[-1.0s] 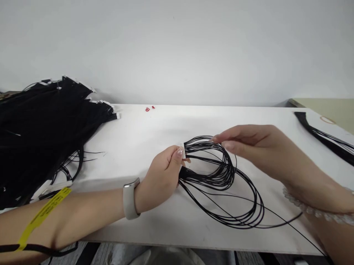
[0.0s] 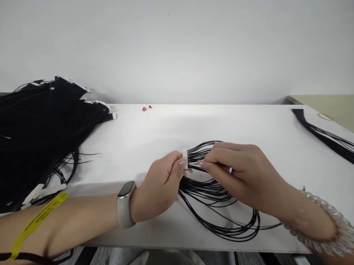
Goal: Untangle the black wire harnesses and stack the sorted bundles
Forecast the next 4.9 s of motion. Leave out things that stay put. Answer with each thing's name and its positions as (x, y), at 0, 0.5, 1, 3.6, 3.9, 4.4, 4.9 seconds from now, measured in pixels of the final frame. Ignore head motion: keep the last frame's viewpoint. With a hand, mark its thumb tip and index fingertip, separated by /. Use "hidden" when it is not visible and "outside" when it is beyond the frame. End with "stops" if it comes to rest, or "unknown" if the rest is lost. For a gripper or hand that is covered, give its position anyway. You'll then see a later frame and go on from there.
black wire harness with white connectors: (209, 188) (209, 190) (211, 191) (210, 180) (210, 192) (209, 193) (208, 196)
left hand: (185, 158)/(181, 175) (186, 159)/(182, 176) (187, 161)/(182, 179) (177, 148)/(180, 164) (181, 152)/(180, 171) (184, 153)/(183, 174) (186, 157)/(184, 176)
right hand: (208, 165)/(209, 173) (206, 166)/(214, 176) (207, 168)/(221, 177) unknown

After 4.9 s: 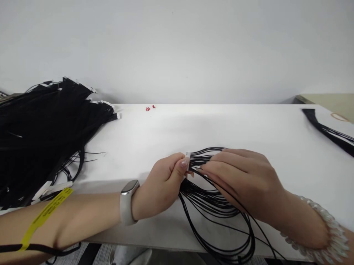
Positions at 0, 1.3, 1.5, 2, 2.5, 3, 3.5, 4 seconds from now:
black wire harness with white connectors: (211, 199) (214, 185) (212, 187) (212, 189) (213, 193) (217, 212) (223, 227) (218, 204)
left hand: (189, 158)/(187, 178) (183, 151)/(184, 168) (186, 153)/(183, 171) (186, 157)/(182, 175) (188, 159)/(183, 177) (192, 162)/(186, 180) (193, 164)/(190, 182) (193, 160)/(188, 179)

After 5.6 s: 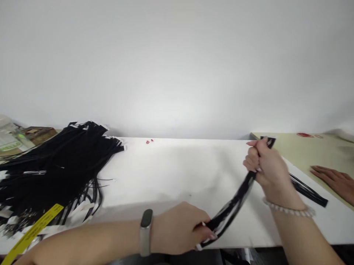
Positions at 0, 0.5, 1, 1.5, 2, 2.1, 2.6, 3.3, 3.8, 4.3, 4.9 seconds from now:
black wire harness with white connectors: (237, 202) (256, 187) (270, 177) (280, 168) stops
black wire harness with white connectors: hidden hidden hidden hidden (108, 163) (109, 163) (131, 138) (228, 133) (213, 167) (220, 172) (216, 179)
left hand: (212, 237)/(205, 246) (113, 187)/(125, 170) (39, 175)/(36, 178) (78, 184)/(75, 183) (96, 219)/(99, 207) (101, 225)/(107, 205) (102, 182)/(106, 169) (136, 200)/(144, 182) (97, 201)/(103, 188) (104, 215)/(109, 201) (175, 170)/(173, 173)

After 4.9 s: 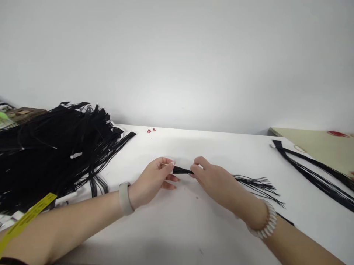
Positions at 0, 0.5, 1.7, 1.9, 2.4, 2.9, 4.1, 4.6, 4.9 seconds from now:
black wire harness with white connectors: (230, 178) (211, 176) (216, 194) (216, 195) (214, 199) (216, 198) (212, 155) (219, 151) (221, 154)
left hand: (176, 163)/(174, 167) (177, 165)/(180, 166) (184, 176)/(180, 184) (184, 175)/(179, 182) (184, 175)/(179, 183) (184, 176)/(178, 184) (178, 166)/(172, 174) (161, 150)/(155, 157) (159, 154)/(157, 152)
right hand: (197, 176)/(198, 178) (223, 181)/(217, 164) (192, 182)/(197, 192) (192, 183)/(198, 192) (189, 182)/(189, 191) (191, 184)/(193, 191) (249, 141)/(255, 135) (271, 145)/(274, 128) (339, 146)/(315, 126)

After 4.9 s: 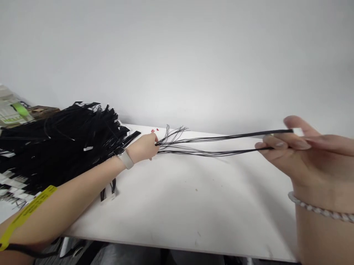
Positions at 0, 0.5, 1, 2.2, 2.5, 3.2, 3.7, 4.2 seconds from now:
black wire harness with white connectors: (216, 146) (228, 156) (204, 188) (194, 178) (192, 171) (200, 188) (201, 192) (201, 195)
left hand: (162, 148)/(161, 147) (176, 135)/(179, 148) (166, 145)/(172, 162) (164, 147)/(168, 159) (162, 145)/(167, 156) (167, 149)/(171, 162) (172, 156)/(174, 168) (174, 153)/(174, 168)
right hand: (303, 134)/(287, 120) outside/(315, 121) (196, 143)/(205, 154) (201, 176)/(214, 185) (181, 197)/(179, 182) unknown

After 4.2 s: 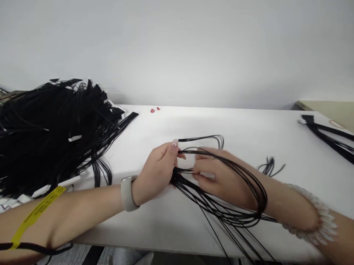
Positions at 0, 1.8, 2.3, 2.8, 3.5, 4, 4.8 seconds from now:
black wire harness with white connectors: (218, 199) (219, 205) (218, 196) (221, 206) (218, 200) (218, 199) (216, 205)
left hand: (177, 141)/(179, 161) (187, 152)/(183, 173) (178, 144)/(177, 164) (181, 148)/(180, 166) (184, 150)/(177, 168) (183, 150)/(178, 170) (190, 156)/(180, 173)
right hand: (202, 170)/(207, 178) (202, 170)/(212, 156) (214, 191)/(239, 200) (193, 186)/(203, 197) (235, 150)/(236, 152) (231, 140)/(232, 132) (205, 162)/(211, 171)

